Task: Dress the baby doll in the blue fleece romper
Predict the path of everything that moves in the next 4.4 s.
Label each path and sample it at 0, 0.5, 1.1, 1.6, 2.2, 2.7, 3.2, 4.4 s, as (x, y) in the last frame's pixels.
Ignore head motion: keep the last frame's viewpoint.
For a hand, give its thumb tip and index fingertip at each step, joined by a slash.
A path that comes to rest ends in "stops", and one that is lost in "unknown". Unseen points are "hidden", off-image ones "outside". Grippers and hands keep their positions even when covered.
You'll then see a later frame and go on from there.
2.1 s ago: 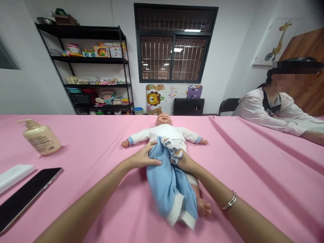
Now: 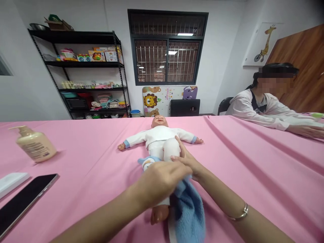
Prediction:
baby doll: (163, 146) (164, 147) (164, 146) (164, 146) (164, 146) (165, 146) (166, 152) (168, 154)
blue fleece romper: (181, 197) (172, 179) (173, 175) (170, 171) (171, 176) (168, 165) (169, 176) (173, 178)
left hand: (181, 173)/(191, 176) (167, 156)/(165, 148) (163, 157)/(168, 156) (163, 154)/(162, 144) (165, 162)/(170, 163) (154, 150)/(152, 144) (154, 144)/(155, 142) (152, 153)/(153, 151)
right hand: (170, 157)/(175, 137) (172, 155)/(167, 152) (176, 147)/(174, 153) unknown

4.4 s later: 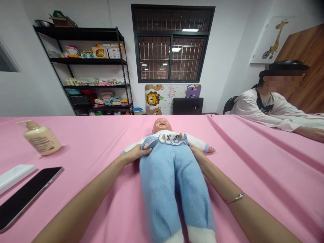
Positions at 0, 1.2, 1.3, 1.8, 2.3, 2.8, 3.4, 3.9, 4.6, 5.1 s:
blue fleece romper: (173, 175) (172, 173) (173, 173) (172, 171) (171, 170) (171, 172) (174, 168) (170, 169) (169, 170) (174, 166)
left hand: (153, 151)/(154, 149) (155, 148)/(157, 143) (156, 145)/(155, 144) (152, 148)/(154, 146) (142, 158)/(146, 155) (143, 158)/(149, 154) (152, 157)/(156, 146) unknown
right hand: (184, 147)/(180, 142) (186, 150)/(188, 149) (187, 147)/(191, 149) (186, 150)/(191, 155) (189, 159)/(189, 156) (186, 160)/(186, 158) (185, 150)/(182, 151) (185, 148)/(181, 145) (162, 134)/(159, 123) unknown

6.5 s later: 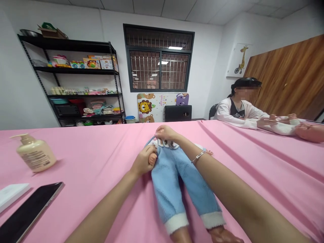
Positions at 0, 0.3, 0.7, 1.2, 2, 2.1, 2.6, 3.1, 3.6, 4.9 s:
blue fleece romper: (172, 177) (173, 177) (179, 175) (179, 175) (172, 173) (173, 173) (175, 175) (174, 173) (176, 172) (171, 177)
left hand: (155, 159)/(160, 155) (152, 153)/(153, 150) (126, 148)/(124, 147) (156, 160)/(159, 158) (150, 147)/(154, 145) (157, 147)/(162, 146) (181, 149)/(182, 149) (180, 141)/(183, 135) (184, 143)/(186, 136) (189, 155)/(189, 156)

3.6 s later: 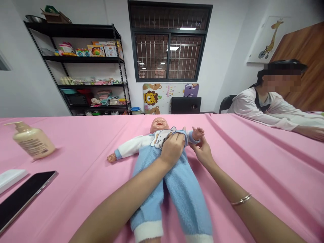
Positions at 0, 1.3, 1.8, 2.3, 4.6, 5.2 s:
blue fleece romper: (169, 176) (166, 178) (162, 177) (162, 177) (164, 175) (163, 171)
left hand: (184, 141)/(187, 132) (189, 154)/(189, 156) (187, 151)/(190, 145) (147, 142)/(146, 147) unknown
right hand: (190, 142)/(193, 134) (181, 137)/(179, 137) (175, 139)/(173, 130) (185, 146)/(183, 144) (184, 154)/(180, 152) (186, 156)/(180, 155)

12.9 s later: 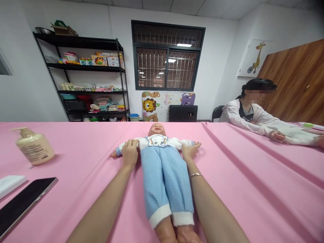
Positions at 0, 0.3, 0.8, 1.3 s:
left hand: (135, 147)/(139, 143) (138, 149)/(140, 147) (142, 153)/(142, 152) (144, 148)/(143, 148)
right hand: (185, 145)/(199, 141) (187, 146)/(192, 140) (181, 148)/(183, 154) (180, 149)/(181, 148)

